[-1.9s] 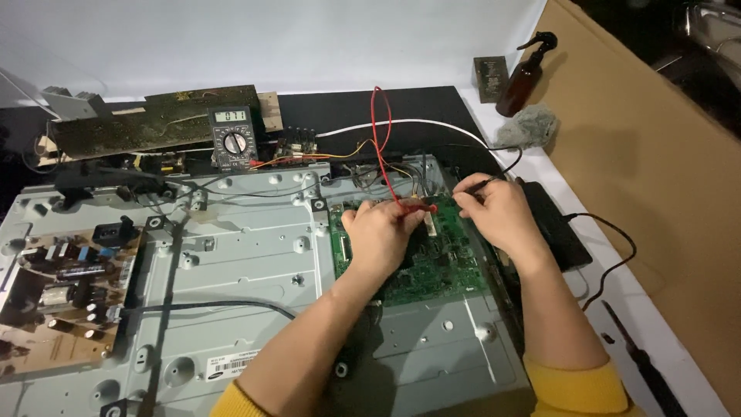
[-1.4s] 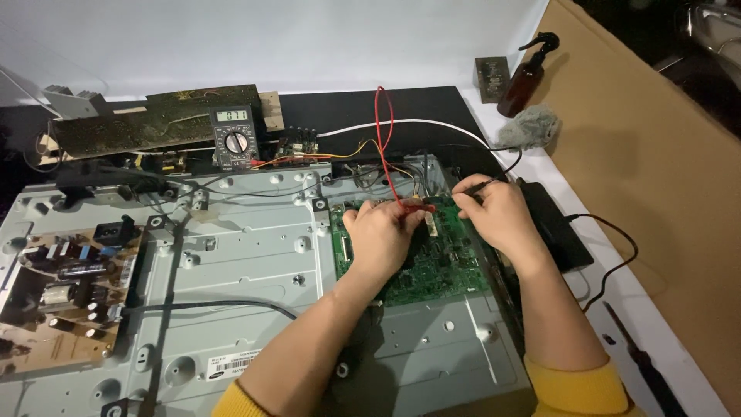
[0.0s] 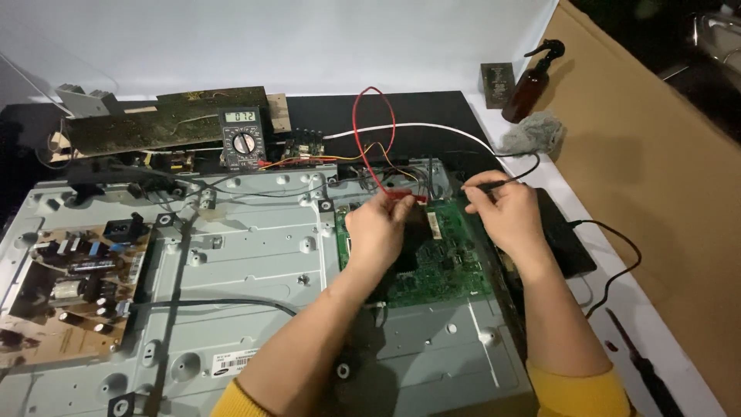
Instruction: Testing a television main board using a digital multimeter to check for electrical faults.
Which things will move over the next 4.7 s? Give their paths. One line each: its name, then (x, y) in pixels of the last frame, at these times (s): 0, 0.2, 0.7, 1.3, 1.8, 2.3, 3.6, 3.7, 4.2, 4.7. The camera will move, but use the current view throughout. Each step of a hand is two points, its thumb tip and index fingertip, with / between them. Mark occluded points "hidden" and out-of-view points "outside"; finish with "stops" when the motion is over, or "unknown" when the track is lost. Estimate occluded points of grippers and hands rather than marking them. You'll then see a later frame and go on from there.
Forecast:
red multimeter probe: (403, 198) (401, 197) (398, 198) (387, 194) (382, 196) (394, 208) (394, 210) (393, 210) (385, 209) (386, 210)
black multimeter probe: (486, 186) (480, 189) (470, 194) (479, 191) (479, 194) (455, 208) stops
left hand: (415, 198)/(411, 202) (409, 198)/(405, 205) (407, 202)/(405, 206) (388, 189)/(386, 192) (386, 189)/(384, 192) (402, 207)/(396, 208) (400, 210)/(395, 212) (398, 208)/(394, 211) (393, 206)/(385, 205) (393, 210)/(386, 208)
right hand: (468, 196)/(462, 191) (464, 194)/(459, 190) (455, 202)/(451, 198) (459, 196)/(462, 193) (458, 198)/(461, 202) (444, 208)/(445, 212) (439, 219)/(438, 218) (440, 219)/(439, 217) (436, 214)/(436, 214) (432, 218)/(432, 217)

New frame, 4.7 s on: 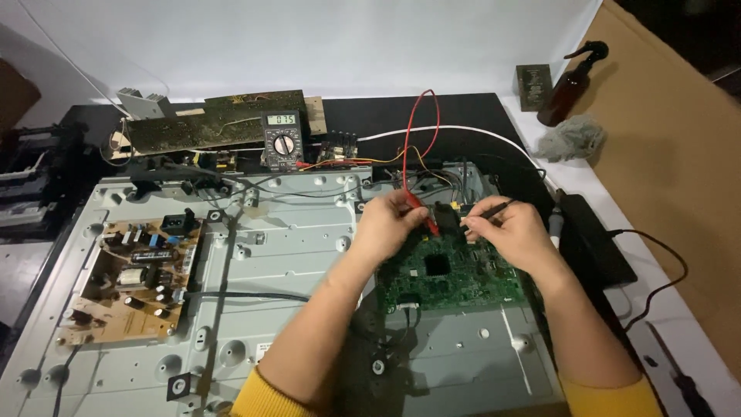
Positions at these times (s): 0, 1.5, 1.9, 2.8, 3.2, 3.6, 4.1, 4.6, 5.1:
right hand: (468, 223)/(467, 222) (468, 224)/(467, 226) (468, 221)/(467, 223) (465, 226)/(464, 228) (465, 226)/(465, 228) (465, 226)/(463, 229) (465, 226)/(465, 229) (455, 235)/(458, 236) (455, 234)/(457, 236)

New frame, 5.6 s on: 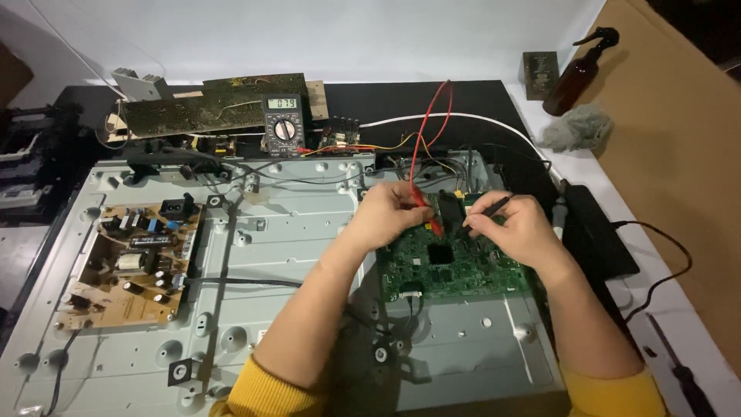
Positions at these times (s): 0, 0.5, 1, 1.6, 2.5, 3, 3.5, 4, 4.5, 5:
red multimeter probe: (425, 210) (428, 212) (429, 211) (409, 195) (401, 196) stops
left hand: (430, 216)/(429, 209) (430, 215)/(430, 211) (430, 216)/(432, 212) (417, 199)/(415, 197) (409, 203)/(403, 197) (409, 205)/(405, 199) (409, 205)/(405, 200) (408, 203)/(404, 198) (410, 207)/(406, 202) (414, 208)/(408, 202)
right hand: (468, 218)/(468, 224) (467, 223)/(469, 228) (465, 223)/(467, 225) (467, 215)/(467, 215) (456, 223)/(450, 214) stops

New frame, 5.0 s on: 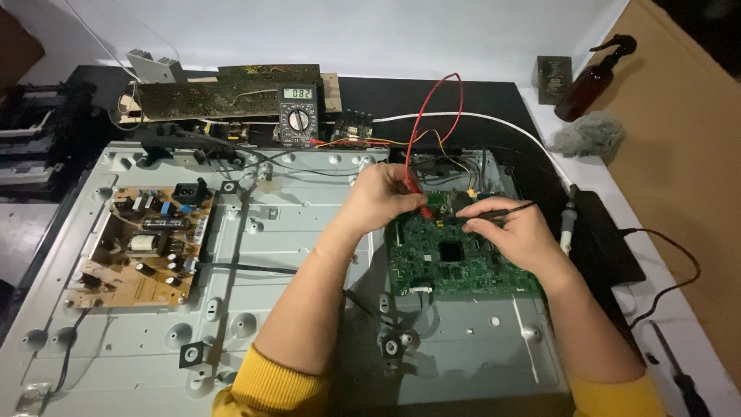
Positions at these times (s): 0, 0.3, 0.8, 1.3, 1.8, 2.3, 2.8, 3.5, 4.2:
black multimeter probe: (483, 215) (484, 215) (484, 216) (475, 220) (475, 221) (474, 222) (475, 222) (504, 206) (480, 191)
left hand: (428, 204)/(422, 198) (425, 204)/(421, 198) (423, 202)/(420, 197) (416, 198)/(413, 194) (418, 200)/(416, 196) (412, 199)/(408, 196) (412, 200)/(410, 195) (414, 203)/(411, 197) (412, 195)/(405, 194)
right hand: (470, 221)/(465, 214) (469, 223)/(466, 216) (469, 223)/(464, 216) (460, 222)/(453, 211) (460, 224)/(453, 215) (460, 225)/(453, 215) (459, 225)/(454, 216) (482, 219)/(476, 205) (450, 197)/(449, 197)

